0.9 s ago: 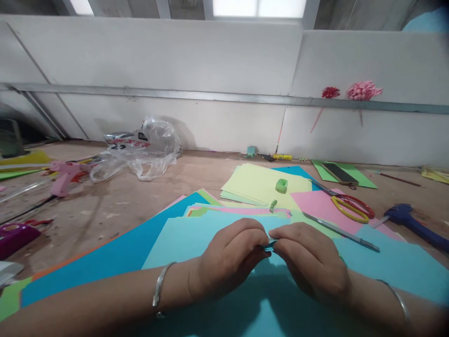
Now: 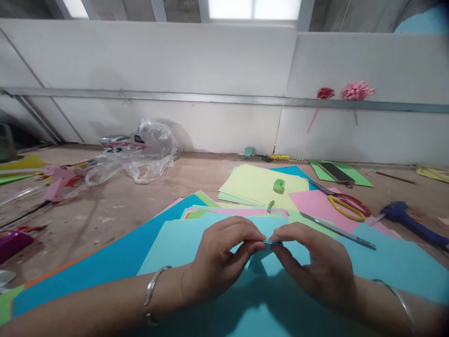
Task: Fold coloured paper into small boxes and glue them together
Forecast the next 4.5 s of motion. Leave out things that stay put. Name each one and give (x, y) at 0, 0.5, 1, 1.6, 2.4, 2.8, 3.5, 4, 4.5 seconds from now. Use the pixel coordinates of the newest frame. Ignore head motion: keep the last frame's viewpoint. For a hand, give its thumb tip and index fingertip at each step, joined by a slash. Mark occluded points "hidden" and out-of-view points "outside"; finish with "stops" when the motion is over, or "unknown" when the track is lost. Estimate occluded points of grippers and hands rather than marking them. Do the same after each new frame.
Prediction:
small folded blue paper: (272, 242) (272, 244) (269, 241) (249, 215) (254, 223) (257, 226) (264, 234) (263, 234) (252, 216)
silver craft knife: (337, 230) (337, 230) (337, 230) (336, 229) (334, 228) (350, 239) (341, 250) (339, 256) (286, 203)
light green paper sheet: (309, 223) (309, 223) (309, 223) (310, 233) (304, 305) stops
left hand: (264, 241)/(265, 244) (261, 241)/(262, 243) (255, 245)/(262, 245) (239, 213)/(245, 222) (243, 219)/(249, 226) (247, 223)/(251, 230) (257, 239)/(262, 241) (257, 239)/(261, 242) (242, 214)/(248, 224)
right hand: (280, 242)/(275, 241) (275, 245)/(277, 244) (282, 238)/(274, 240) (322, 215)/(317, 223) (289, 224)/(291, 240) (290, 225)/(292, 246) (284, 235)/(282, 251) (285, 236)/(284, 257) (292, 207)/(289, 213)

